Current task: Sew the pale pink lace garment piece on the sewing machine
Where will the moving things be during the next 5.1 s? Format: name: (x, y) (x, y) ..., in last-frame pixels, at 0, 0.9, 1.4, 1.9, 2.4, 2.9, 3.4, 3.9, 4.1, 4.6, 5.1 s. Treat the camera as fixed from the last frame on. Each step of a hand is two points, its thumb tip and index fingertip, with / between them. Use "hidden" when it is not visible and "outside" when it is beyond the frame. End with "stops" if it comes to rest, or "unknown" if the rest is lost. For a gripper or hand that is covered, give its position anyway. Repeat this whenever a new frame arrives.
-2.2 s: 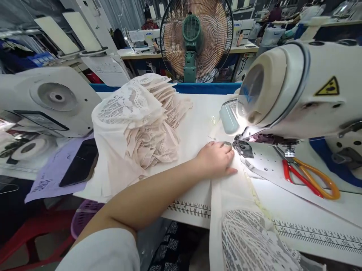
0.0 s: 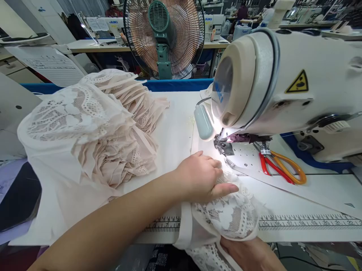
pale pink lace garment piece: (218, 215) (203, 207) (197, 205) (195, 210) (197, 205) (193, 193) (193, 186) (190, 180) (191, 178) (190, 182) (189, 179)
left hand: (236, 190)/(220, 180) (233, 191)/(220, 170) (214, 179)/(215, 161) unknown

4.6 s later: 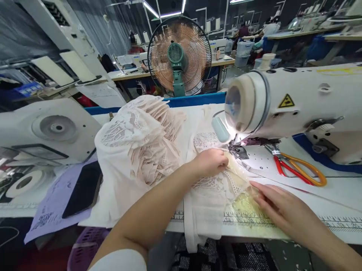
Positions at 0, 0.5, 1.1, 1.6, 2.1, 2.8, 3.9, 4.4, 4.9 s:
pale pink lace garment piece: (210, 181) (211, 177) (211, 179) (219, 182) (221, 180) (223, 180) stops
left hand: (224, 167)/(224, 169) (221, 157)/(219, 159) (219, 159)/(226, 158) (225, 164)/(224, 162) (229, 164)/(227, 161) (234, 166)/(228, 166) (225, 160)/(224, 164) (232, 167)/(227, 162) (240, 178)/(231, 165)
right hand: (258, 196)/(248, 186) (229, 214)/(219, 192) (226, 201)/(222, 191) (251, 192)/(241, 196) (250, 191)/(237, 182) (250, 187)/(235, 177) (246, 181)/(239, 181) (246, 179)/(242, 181) (249, 181)/(242, 184)

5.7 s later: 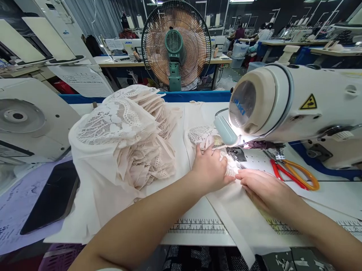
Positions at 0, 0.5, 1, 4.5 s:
pale pink lace garment piece: (224, 184) (223, 177) (225, 174) (200, 141)
left hand: (237, 179)/(224, 160) (234, 184)/(221, 153) (233, 181)/(216, 150) (231, 179)/(229, 174)
right hand: (247, 185)/(237, 183) (244, 185)/(236, 182) (244, 184)/(237, 182) (246, 184)/(234, 170)

